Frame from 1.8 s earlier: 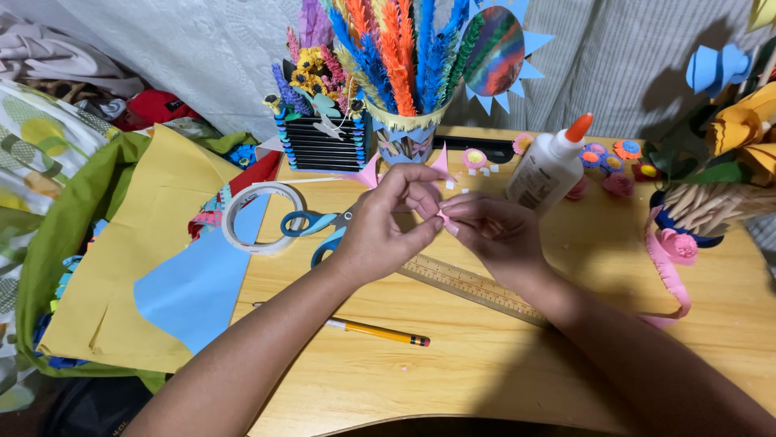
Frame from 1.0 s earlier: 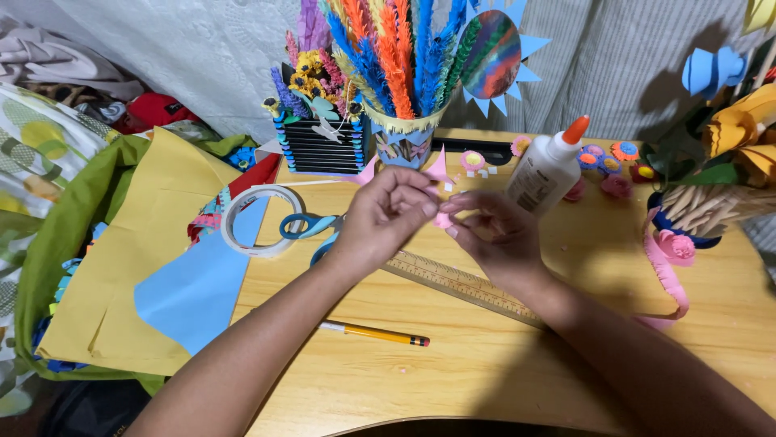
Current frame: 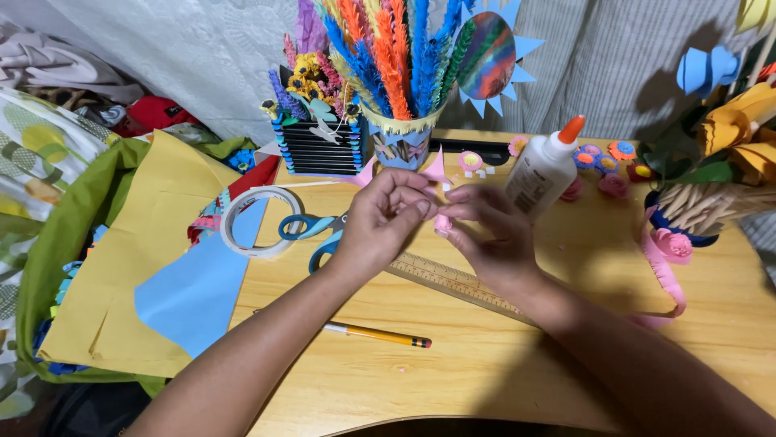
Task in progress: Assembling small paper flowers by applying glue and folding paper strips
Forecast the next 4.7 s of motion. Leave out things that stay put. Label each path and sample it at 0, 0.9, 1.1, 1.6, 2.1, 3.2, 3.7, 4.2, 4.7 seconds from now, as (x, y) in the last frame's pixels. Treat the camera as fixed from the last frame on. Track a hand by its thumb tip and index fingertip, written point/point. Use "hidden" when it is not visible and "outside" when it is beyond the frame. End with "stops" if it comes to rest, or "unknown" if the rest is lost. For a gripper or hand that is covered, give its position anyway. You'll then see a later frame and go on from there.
left hand: (429, 205)/(431, 179) (447, 228)/(437, 184) (449, 219)/(435, 179) (453, 227)/(450, 208) (446, 230)/(451, 197) (418, 194)/(410, 217) (433, 212)/(437, 203) (433, 223)/(439, 215) (431, 220)/(434, 220)
right hand: (441, 221)/(442, 211) (438, 226)/(439, 211) (434, 230)/(448, 182) (454, 217)/(445, 179) (446, 220)/(440, 183) (440, 224)/(447, 195) (439, 231)/(445, 200) (444, 226)/(449, 196) (442, 225)/(449, 190)

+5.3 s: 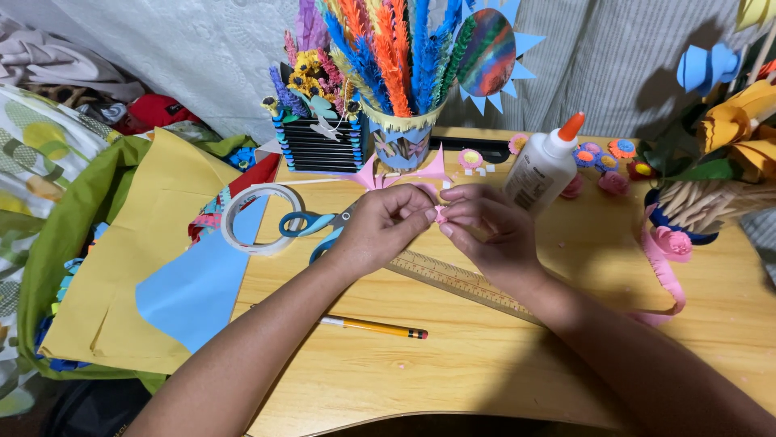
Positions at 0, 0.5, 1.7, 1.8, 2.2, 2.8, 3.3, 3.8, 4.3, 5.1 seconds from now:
white glue bottle with orange tip: (542, 170) (542, 170) (568, 178) (534, 128) (360, 138) (360, 151) stops
left hand: (432, 218)/(434, 221) (436, 220)/(439, 210) (533, 175)/(548, 165) (510, 185)/(504, 132) (407, 175)/(388, 147) (394, 180)/(383, 155) stops
right hand: (441, 219)/(444, 212) (435, 225)/(440, 196) (426, 220)/(434, 205) (436, 224)/(443, 214) (439, 221)/(444, 199) (440, 227)/(441, 198) (439, 228)/(446, 188) stops

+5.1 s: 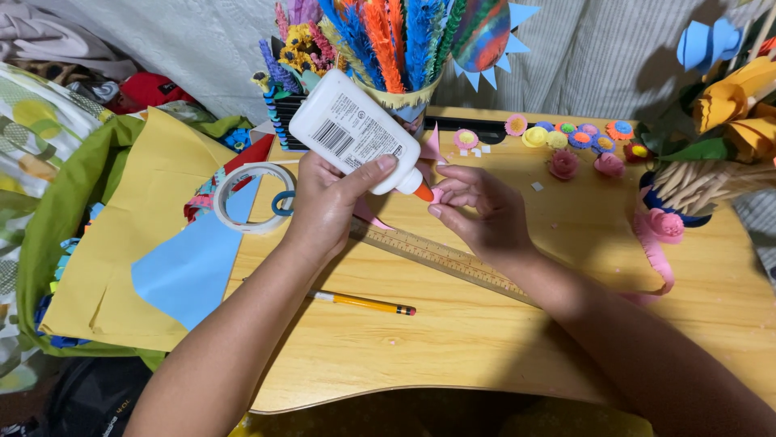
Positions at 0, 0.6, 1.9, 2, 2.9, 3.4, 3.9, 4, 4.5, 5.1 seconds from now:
white glue bottle with orange tip: (356, 134) (354, 132) (516, 186) (532, 176) (564, 143) (565, 145) (559, 162) stops
small rolled pink paper flower: (436, 195) (437, 193) hidden hidden (417, 199) (418, 200) (418, 202) (419, 203) (407, 203) (452, 170)
long fringed pink paper strip: (667, 277) (667, 277) (667, 277) (667, 277) (667, 277) (667, 277) (637, 273) (631, 273) (595, 269) (408, 263)
left hand: (389, 159)/(380, 133) (389, 158)/(378, 134) (528, 159)/(523, 169) (561, 162)/(551, 166) (573, 173)/(581, 165) (568, 169)/(578, 166) (622, 282)/(623, 287) (631, 289)/(636, 294) (688, 245)/(682, 229) (392, 292)/(421, 266)
right hand: (433, 210)/(440, 170) (433, 206)/(442, 164) (432, 212)/(433, 184) (436, 212)/(435, 182) (418, 222)/(403, 195) (421, 222)/(406, 197) (421, 211)/(415, 197) (421, 211)/(415, 197) (407, 210)/(404, 197) (450, 183)/(460, 158)

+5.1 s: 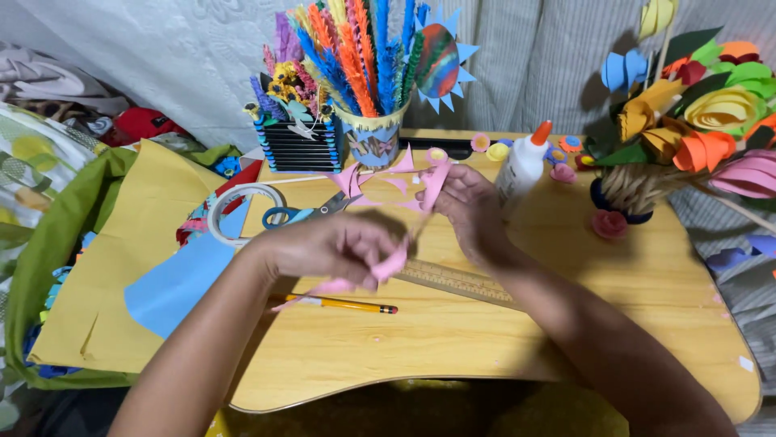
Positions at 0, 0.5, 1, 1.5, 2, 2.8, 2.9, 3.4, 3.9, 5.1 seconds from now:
small rolled pink paper flower: (427, 181) (430, 180) (432, 178) (429, 184) (429, 188) (427, 189) (426, 192) (417, 202) (416, 207) (412, 210)
long fringed pink paper strip: (390, 265) (407, 305) (407, 302) (383, 269) (360, 263) (356, 251) (359, 251) (357, 258) stops
left hand: (377, 288)/(401, 265) (403, 213)/(408, 210) (410, 217)/(408, 209) (413, 212)/(410, 206) (409, 209)/(403, 201) (399, 186)/(401, 176) (398, 188)/(403, 182) (392, 192)/(397, 196) (401, 200)/(399, 206) (404, 209)/(404, 208)
right hand: (426, 193)/(433, 171) (426, 190)/(433, 169) (427, 188)/(436, 171) (425, 197)/(438, 179) (425, 200)/(442, 185) (427, 191)/(434, 176) (424, 197)/(426, 175) (412, 215)/(418, 191) (413, 212)/(418, 197) (417, 209)/(412, 201)

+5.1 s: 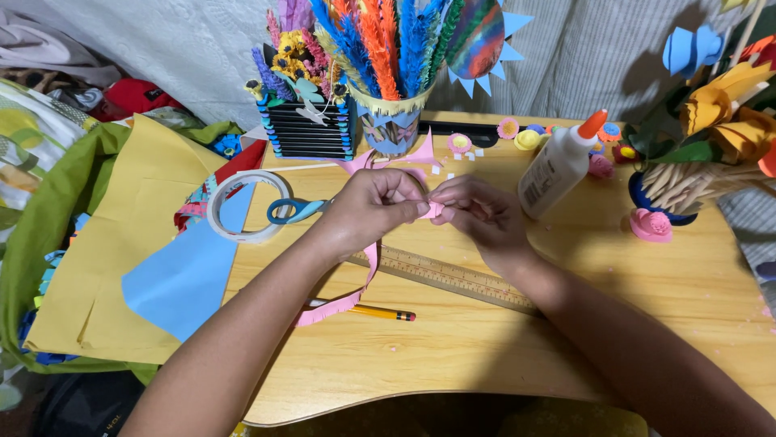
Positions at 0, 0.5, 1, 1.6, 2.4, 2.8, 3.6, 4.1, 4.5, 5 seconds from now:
long fringed pink paper strip: (372, 265) (374, 265) (368, 263) (361, 266) (343, 277) (423, 205) (421, 200) (428, 201) (417, 203) (423, 199)
left hand: (426, 209)/(426, 208) (424, 210)/(425, 207) (425, 211)/(425, 208) (425, 209)/(425, 206) (436, 212)/(456, 200) (440, 210)/(448, 200) (440, 200)/(438, 193) (445, 200)/(444, 201) (443, 204)/(441, 185) (442, 198)/(434, 173)
right hand: (439, 209)/(434, 199) (434, 210)/(436, 199) (440, 206)/(441, 191) (441, 203)/(447, 170) (446, 215)/(456, 146) (449, 205)/(457, 184) (443, 201)/(444, 197) (447, 199)/(451, 196) (443, 204)/(442, 192) (450, 200)/(438, 185)

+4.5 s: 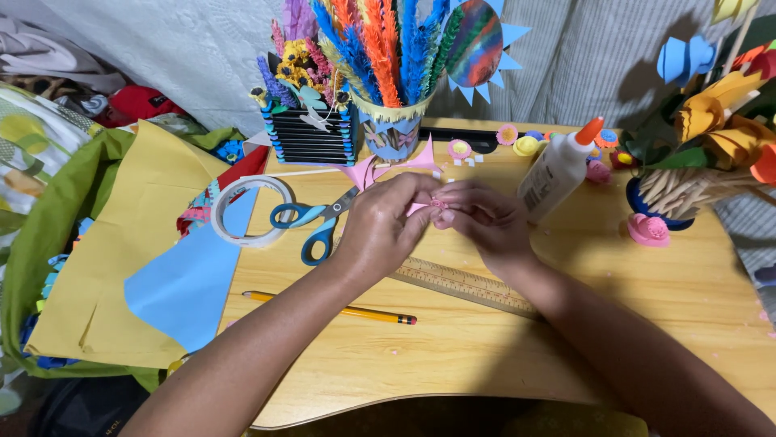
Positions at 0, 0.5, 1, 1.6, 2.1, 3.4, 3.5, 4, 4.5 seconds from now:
small rolled pink paper flower: (439, 208) (435, 203) (434, 211) (437, 215) (442, 218) (436, 214) (442, 211) (438, 216) (439, 224)
long fringed pink paper strip: (417, 209) (423, 204) (413, 212) (417, 213) (420, 213) (414, 212) (412, 210) (403, 210) (345, 280)
left hand: (443, 209)/(440, 191) (442, 204)/(434, 179) (431, 213)/(431, 193) (421, 218)/(419, 215) (438, 216)/(443, 206) (438, 216)/(431, 210) (431, 211)/(429, 205) (427, 211)/(425, 209) (442, 218)/(453, 210)
right hand: (443, 210)/(442, 198) (450, 205)/(438, 191) (443, 205)/(439, 199) (442, 209)/(439, 204) (445, 210)/(440, 208) (442, 206)/(440, 203) (440, 205)/(443, 201) (436, 212)/(440, 204) (436, 226)/(442, 209)

